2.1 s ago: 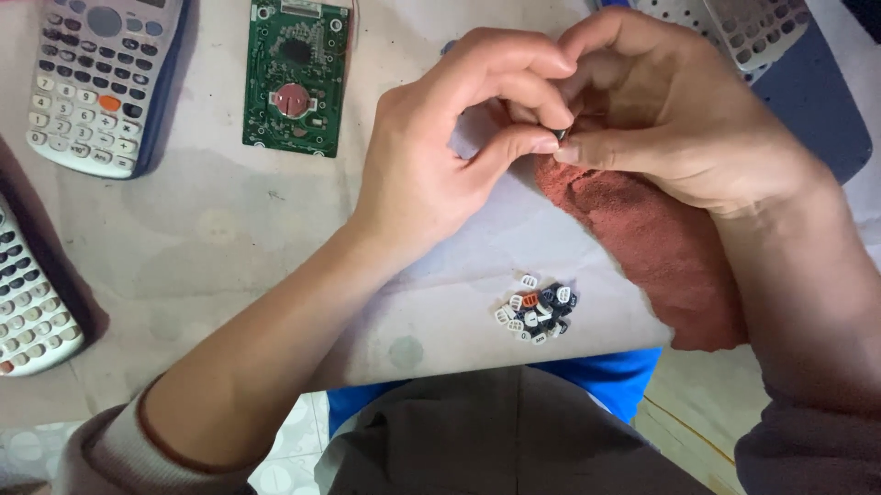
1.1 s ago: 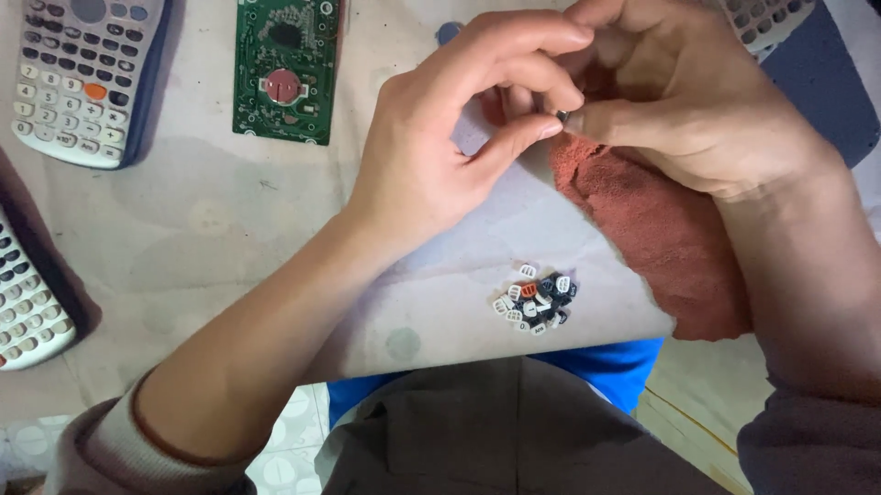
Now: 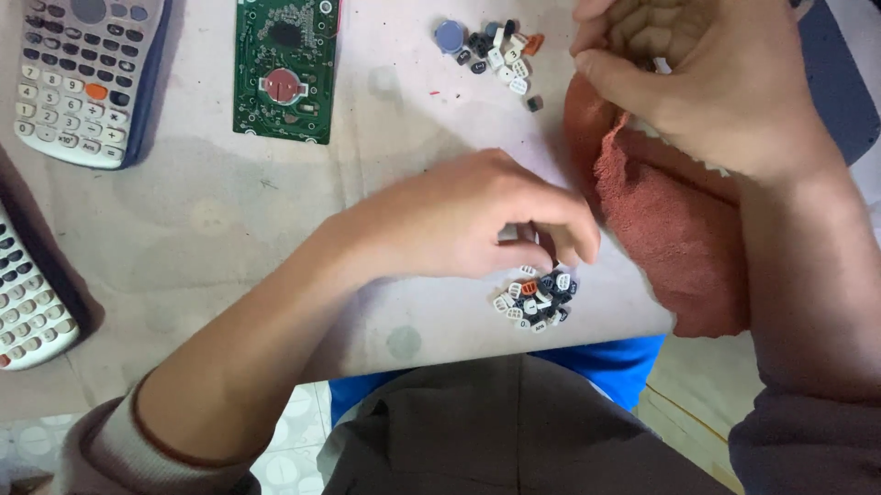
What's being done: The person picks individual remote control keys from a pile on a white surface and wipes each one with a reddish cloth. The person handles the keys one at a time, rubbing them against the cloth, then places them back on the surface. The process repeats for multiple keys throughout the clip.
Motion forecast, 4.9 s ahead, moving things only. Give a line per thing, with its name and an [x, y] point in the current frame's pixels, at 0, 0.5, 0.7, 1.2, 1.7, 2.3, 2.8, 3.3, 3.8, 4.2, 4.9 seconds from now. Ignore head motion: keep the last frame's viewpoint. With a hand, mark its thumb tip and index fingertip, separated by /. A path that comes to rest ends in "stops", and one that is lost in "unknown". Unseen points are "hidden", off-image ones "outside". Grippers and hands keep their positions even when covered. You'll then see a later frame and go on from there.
reddish cloth: [663, 213] [668, 212] [665, 212] [661, 213] [660, 215] [659, 223] stops
small black key: [534, 103] [534, 94] [533, 90] [533, 79] [545, 72] [559, 93] [559, 89] [560, 103] [557, 104] [560, 108] [552, 97]
left hand: [552, 267]/[586, 262] [535, 123]/[563, 120] [515, 112]/[551, 101] [526, 86]/[523, 34] [540, 72]/[509, 31] [560, 84]/[542, 30] [560, 86]/[545, 18] [558, 95]/[544, 22] [552, 99]/[549, 31] [555, 105]/[558, 42] [553, 92]/[539, 23]
right hand: [593, 58]/[587, 30] [585, 69]/[580, 27] [578, 83]/[573, 23] [557, 87]/[564, 35] [567, 90]/[573, 26] [565, 105]/[566, 33] [572, 94]/[583, 25] [570, 107]/[565, 39] [570, 107]/[563, 36] [572, 114]/[570, 45] [567, 96]/[565, 26]

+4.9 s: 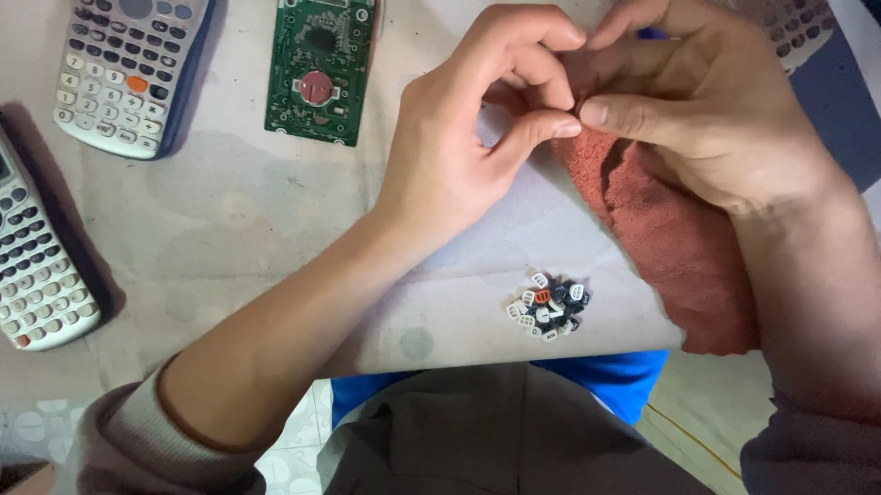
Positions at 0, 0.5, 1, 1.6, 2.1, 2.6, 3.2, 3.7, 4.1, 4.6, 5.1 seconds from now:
reddish cloth: [674, 243] [681, 244] [680, 229] [683, 228] [681, 228] [680, 233] [678, 238] [679, 239] [679, 234] [675, 236] [686, 224]
small black key: [575, 113] [584, 122] [553, 73] hidden hidden hidden hidden hidden hidden hidden hidden
small white key: hidden hidden hidden hidden hidden [568, 92] [566, 108] [570, 115] [568, 99] [567, 108] [551, 57]
left hand: [579, 108]/[573, 43] [584, 117]/[582, 48] [554, 87]/[537, 30] [576, 165]/[597, 157] [530, 94]/[563, 72] [567, 90]/[543, 39] [574, 109]/[566, 54] [579, 117]/[586, 63] [575, 95]/[557, 31] [574, 104]/[553, 40] [543, 65]/[523, 51]
right hand: [591, 112]/[592, 45] [585, 127]/[593, 70] [619, 65]/[629, 19] [614, 74]/[621, 25] [587, 91]/[602, 41] [568, 107]/[599, 45] [575, 129]/[575, 57] [578, 127]/[586, 59] [586, 105]/[603, 38] [567, 121]/[589, 52] [641, 48]/[653, 27]

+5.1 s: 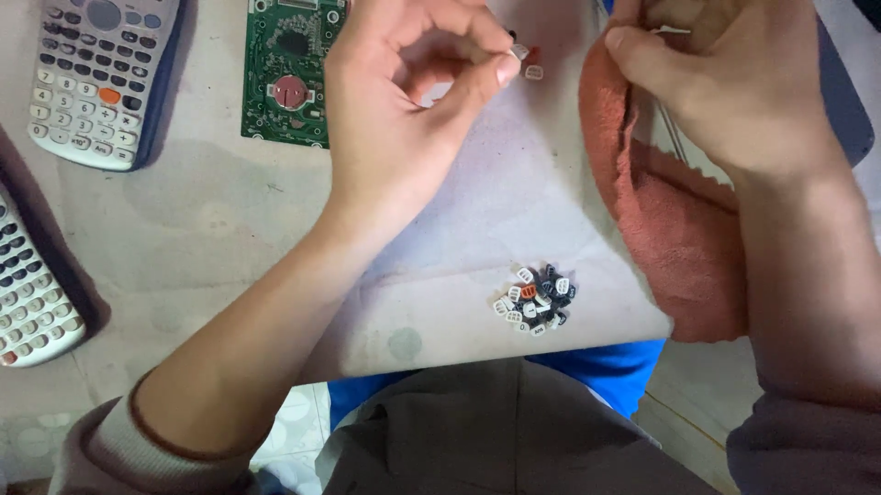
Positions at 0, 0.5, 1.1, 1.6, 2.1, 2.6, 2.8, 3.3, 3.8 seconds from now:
reddish cloth: [669, 213] [665, 219] [654, 220] [653, 220] [647, 221] [649, 224] [650, 223] [645, 225] [654, 222]
small white key: [519, 51] [533, 256] stops
left hand: [513, 59]/[491, 46] [551, 154]/[564, 143] [494, 79]/[516, 31] [539, 72]/[504, 16] [539, 73]/[505, 22] [532, 74]/[501, 21] [544, 86]/[512, 29] [545, 91]/[505, 43] [526, 70]/[492, 31]
right hand: [616, 39]/[627, 17] [596, 52]/[603, 39] [556, 85]/[563, 35] [544, 97]/[563, 29] [535, 97]/[569, 41] [535, 102]/[569, 43] [537, 89]/[578, 42] [532, 101]/[560, 35] [560, 62]/[577, 34]

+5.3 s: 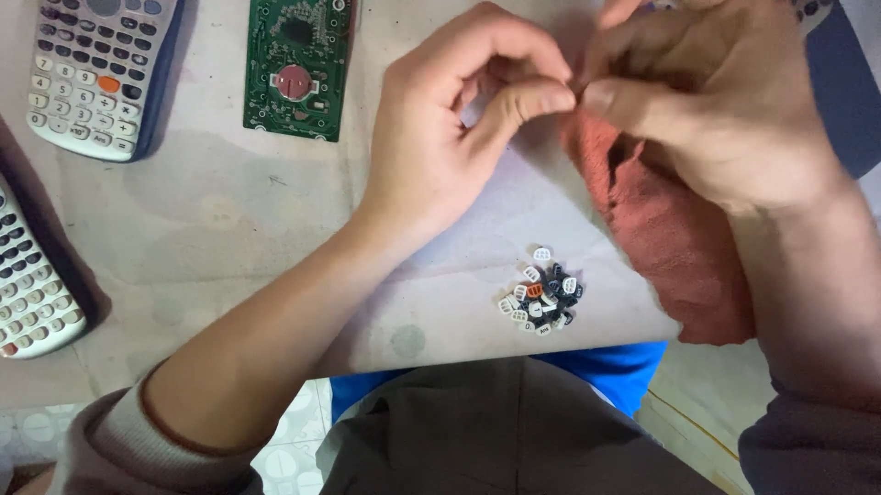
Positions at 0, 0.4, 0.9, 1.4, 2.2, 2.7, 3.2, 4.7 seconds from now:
round blue-grey key: hidden [462, 32] [462, 32] [460, 32] [529, 84] [556, 89] [566, 95] [551, 72]
left hand: [570, 84]/[559, 79] [586, 153]/[596, 144] [557, 283]/[586, 283] [452, 52]/outside [549, 99]/[528, 44] [560, 105]/[537, 54] [572, 115]/[548, 72] [540, 80]/[510, 11]
right hand: [583, 92]/[594, 70] [645, 15]/[677, 63] [631, 22]/[668, 61] [618, 37]/[628, 35] [555, 97]/[581, 70] [547, 116]/[575, 50] [564, 74]/[595, 32] [552, 89]/[595, 36]

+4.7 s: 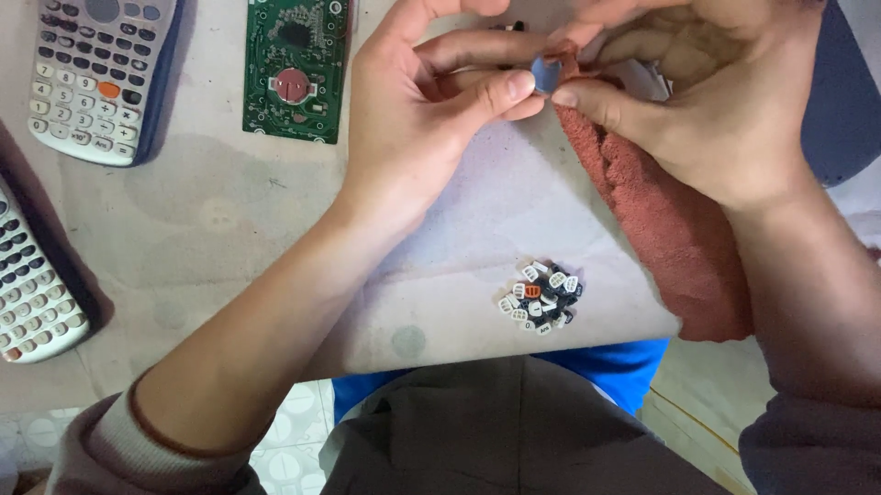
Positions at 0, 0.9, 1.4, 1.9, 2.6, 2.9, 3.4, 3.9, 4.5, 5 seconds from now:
reddish cloth: [666, 224] [666, 221] [671, 227] [669, 220] [680, 227] [679, 221] [674, 225] [673, 224] [681, 239] [678, 234]
round blue-grey key: [545, 74] [555, 78] [554, 80] [566, 231] [560, 277] stops
small black key: hidden hidden hidden hidden hidden [474, 50] [552, 90] [550, 83] [565, 118] [565, 114]
left hand: [535, 82]/[504, 14] [557, 87]/[515, 19] [553, 89]/[543, 51] [573, 220]/[588, 222] [485, 57]/[481, 60] [453, 57]/[462, 47] [550, 98]/[530, 7] [556, 85]/[525, 11] [576, 110]/[561, 22] [571, 104]/[553, 22]
right hand: [547, 91]/[588, 38] [554, 100]/[598, 35] [563, 85]/[578, 57] [610, 50]/[648, 85] [615, 86]/[606, 80] [604, 82]/[595, 56] [558, 101]/[580, 33] [562, 94]/[583, 33] [573, 129]/[567, 55] [572, 121]/[595, 57]

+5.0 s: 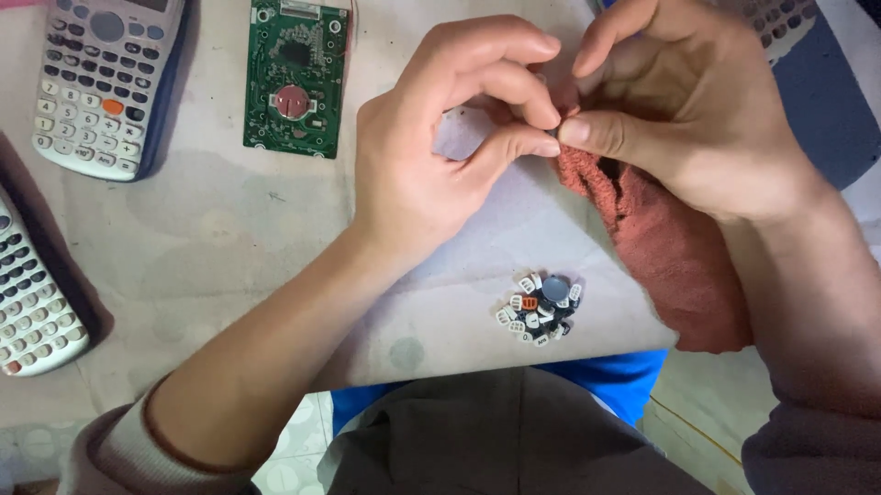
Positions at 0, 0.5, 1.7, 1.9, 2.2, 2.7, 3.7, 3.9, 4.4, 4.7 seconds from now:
reddish cloth: [669, 247] [670, 252] [667, 226] [669, 231] [664, 234] stops
small black key: [556, 132] [547, 142] [564, 256] [556, 263] [545, 272] stops
small black key: hidden hidden hidden hidden hidden [479, 59] [545, 112] [550, 108] [544, 102] [549, 117]
left hand: [562, 122]/[542, 45] [557, 136]/[544, 52] [569, 261]/[585, 260] [540, 250]/[591, 279] [469, 77]/[505, 35] [475, 72]/[483, 41] [549, 114]/[505, 43] [554, 113]/[513, 45] [546, 108]/[507, 32] [549, 117]/[510, 43]
right hand: [564, 137]/[585, 75] [558, 151]/[562, 79] [604, 56]/[604, 42] [596, 56]/[611, 48] [583, 71]/[597, 49] [568, 85]/[580, 41] [539, 118]/[590, 51] [544, 113]/[598, 55] [537, 97]/[582, 73] [548, 128]/[588, 56]

